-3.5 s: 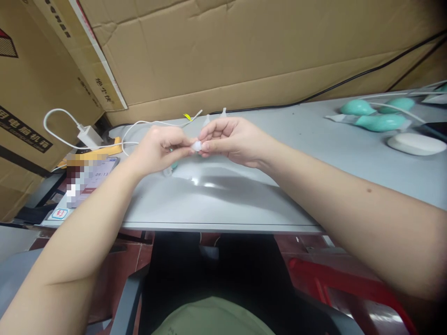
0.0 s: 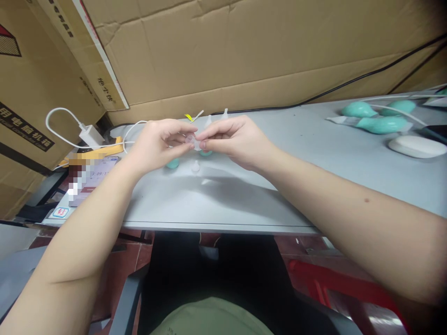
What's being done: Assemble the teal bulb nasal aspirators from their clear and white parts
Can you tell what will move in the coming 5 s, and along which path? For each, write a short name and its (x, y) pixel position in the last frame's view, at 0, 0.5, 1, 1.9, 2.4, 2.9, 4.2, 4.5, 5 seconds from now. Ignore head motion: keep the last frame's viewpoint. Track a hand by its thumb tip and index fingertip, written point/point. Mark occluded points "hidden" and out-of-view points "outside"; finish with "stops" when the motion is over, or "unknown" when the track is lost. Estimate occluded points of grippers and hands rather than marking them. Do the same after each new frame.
left hand: (192, 148)/(199, 135) (193, 146)/(199, 133) (193, 144)/(199, 134) (203, 139)/(199, 120) (205, 137)/(201, 124) (208, 143)/(202, 130) (210, 144)/(206, 136) (207, 137)/(207, 122) (218, 151)/(213, 144)
right hand: (195, 148)/(198, 140) (193, 147)/(200, 139) (192, 143)/(201, 139) (197, 135)/(206, 134) (198, 133)/(205, 131) (199, 139)/(206, 136) (200, 145)/(206, 140) (202, 140)/(200, 128) (198, 151)/(198, 151)

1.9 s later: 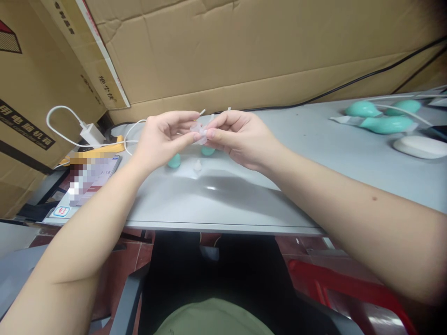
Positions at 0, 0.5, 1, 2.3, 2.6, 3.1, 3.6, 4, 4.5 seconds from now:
clear plastic connector: (199, 134) (200, 133) (201, 136) (202, 142) (201, 135) (204, 143) (205, 141) (204, 138) (207, 126)
left hand: (206, 138)/(201, 118) (208, 137)/(203, 123) (211, 142)/(204, 129) (214, 143)/(208, 135) (210, 136)/(210, 121) (221, 150)/(215, 143) (215, 145)/(214, 134) (213, 142)/(211, 124) (192, 159)/(189, 130)
right hand: (200, 133)/(209, 133) (202, 132)/(208, 130) (202, 138)/(209, 135) (203, 145)/(209, 140) (205, 139)/(202, 127) (201, 151)/(200, 150) (202, 146)/(198, 147) (202, 146)/(196, 145) (207, 134)/(206, 132)

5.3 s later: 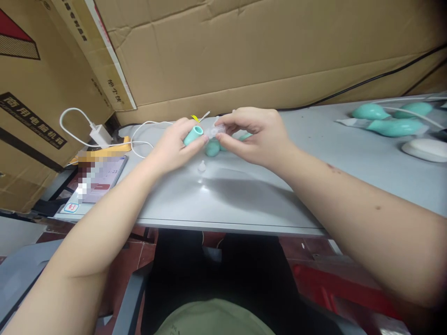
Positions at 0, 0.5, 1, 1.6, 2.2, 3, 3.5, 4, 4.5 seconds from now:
white nozzle tip: (202, 167) (202, 167) (202, 167) (202, 167) (202, 167) (202, 167) (202, 167) (206, 160) (211, 153)
clear plastic connector: (215, 131) (213, 135) (211, 137) (212, 136) (212, 138) (212, 139) (209, 143) (177, 113) (196, 143)
teal rubber bulb: (192, 138) (195, 144) (194, 145) (195, 143) (195, 143) (197, 143) (197, 146) (166, 122) (184, 146)
left hand: (204, 137)/(195, 141) (208, 147)/(200, 150) (206, 148)/(199, 147) (202, 147)/(200, 144) (201, 146)/(198, 144) (203, 147)/(200, 144) (201, 151)/(197, 146) (181, 121)/(176, 122) (196, 150)/(188, 149)
right hand: (215, 136)/(212, 132) (210, 140)/(210, 134) (209, 143)/(208, 135) (207, 145)/(214, 134) (206, 144)/(213, 136) (203, 147)/(212, 141) (201, 155)/(211, 147) (199, 166)/(190, 151) (211, 163)/(205, 156)

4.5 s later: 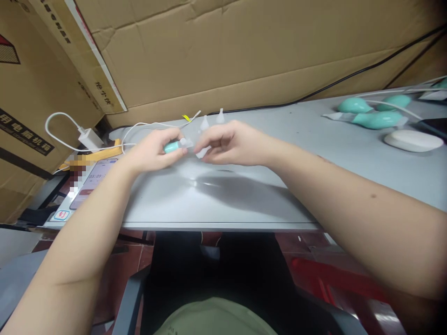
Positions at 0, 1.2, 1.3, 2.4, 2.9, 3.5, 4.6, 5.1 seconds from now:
white nozzle tip: (200, 153) (201, 141) (201, 142) (199, 144) (199, 148) (199, 135) (178, 129) (178, 129)
teal rubber bulb: (171, 147) (176, 148) (176, 148) (177, 149) (177, 147) (177, 145) (181, 150) (181, 150)
left hand: (186, 151)/(179, 150) (194, 149)/(190, 152) (194, 149)/(190, 152) (194, 150)/(183, 156) (196, 153)/(181, 156) (191, 143)/(186, 145) (132, 114)/(127, 109) (92, 153)/(103, 159)
right hand: (201, 162)/(195, 156) (196, 146)/(193, 146) (197, 146)/(194, 147) (199, 146)/(195, 145) (195, 151)/(207, 159) (194, 141)/(201, 144) (212, 131)/(208, 138) (213, 136)/(211, 146)

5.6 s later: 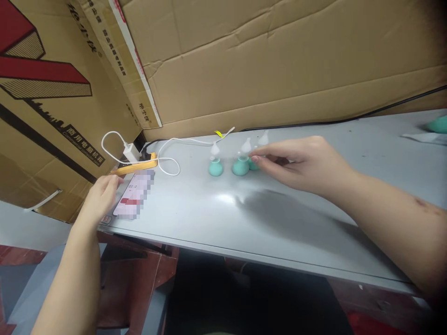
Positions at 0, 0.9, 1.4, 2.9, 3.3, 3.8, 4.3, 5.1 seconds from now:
teal rubber bulb: hidden hidden hidden (271, 163) (277, 165) (274, 161) (274, 162) (280, 164)
clear plastic connector: hidden hidden hidden hidden hidden (277, 144) (277, 146) (286, 150)
white nozzle tip: hidden hidden hidden hidden hidden (284, 132) (284, 136) (297, 140)
left hand: (117, 174)/(124, 182) (130, 194)/(125, 178) (132, 202)/(126, 177) (252, 140)/(242, 121) (241, 165)/(235, 148) (240, 158)/(237, 152) (237, 156)/(235, 153) (214, 150)/(224, 141)
right hand: (261, 157)/(253, 165) (258, 162)/(251, 167) (259, 161)/(252, 165) (270, 147)/(273, 139) (274, 153)/(272, 151) (271, 146)/(270, 119) (272, 145)/(264, 131) (286, 155)/(285, 145)

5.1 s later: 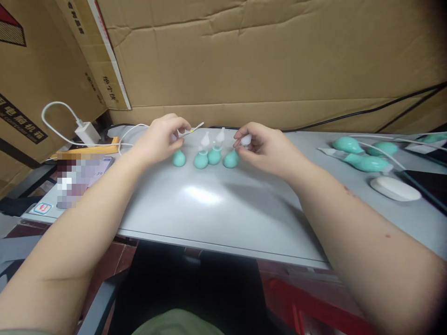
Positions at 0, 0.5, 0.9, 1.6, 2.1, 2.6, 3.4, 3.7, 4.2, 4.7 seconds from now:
teal rubber bulb: (231, 159) (231, 160) (238, 158) (220, 159) (223, 163) (220, 172) (219, 176) stops
clear plastic connector: (237, 147) (238, 147) (249, 143) (234, 150) (238, 153) (240, 151) (224, 159) (219, 156) (212, 147) (215, 162)
white nozzle tip: (246, 140) (246, 140) (260, 133) (253, 141) (250, 153) (260, 140) (233, 155) (230, 155) (213, 194) (213, 199)
left hand: (178, 140)/(188, 133) (195, 144)/(190, 104) (191, 142)/(186, 103) (228, 163)/(223, 167) (239, 160)/(220, 170) (221, 176)/(222, 174) (234, 169)/(238, 162) (227, 166)/(232, 159) (220, 152)/(219, 138) (223, 165)/(210, 158)
right hand: (237, 152)/(237, 143) (237, 151)/(236, 142) (243, 143)/(249, 135) (222, 148)/(239, 151) (239, 132)/(248, 147) (226, 139)/(247, 145) (215, 162)/(222, 157) (214, 163)/(218, 156) (213, 199)/(213, 196) (220, 163)/(227, 165)

